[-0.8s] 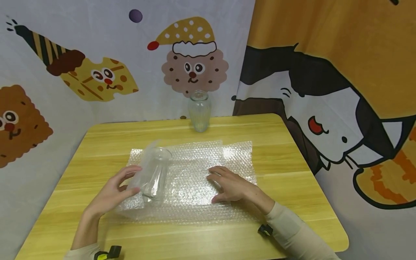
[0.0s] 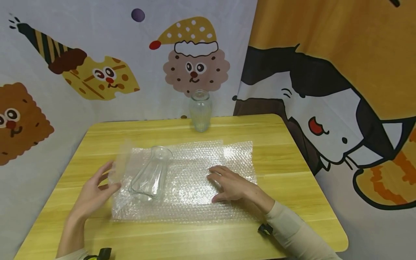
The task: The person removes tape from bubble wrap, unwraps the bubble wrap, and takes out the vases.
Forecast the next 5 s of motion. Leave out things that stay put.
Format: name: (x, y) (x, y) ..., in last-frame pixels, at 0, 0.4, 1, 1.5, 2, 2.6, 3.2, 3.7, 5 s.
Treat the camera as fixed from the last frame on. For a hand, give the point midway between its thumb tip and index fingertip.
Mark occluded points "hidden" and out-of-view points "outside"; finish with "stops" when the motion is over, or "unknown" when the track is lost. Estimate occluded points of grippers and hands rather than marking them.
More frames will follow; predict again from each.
left hand: (117, 172) (118, 181) (124, 191) (124, 193) (120, 187) (133, 159) (151, 157) (158, 163) (156, 159)

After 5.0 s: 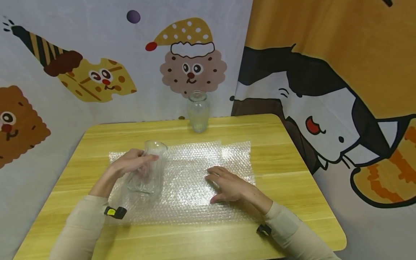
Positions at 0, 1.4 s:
tapered clear glass vase: (148, 170) (153, 120)
left hand: (154, 160) (150, 108)

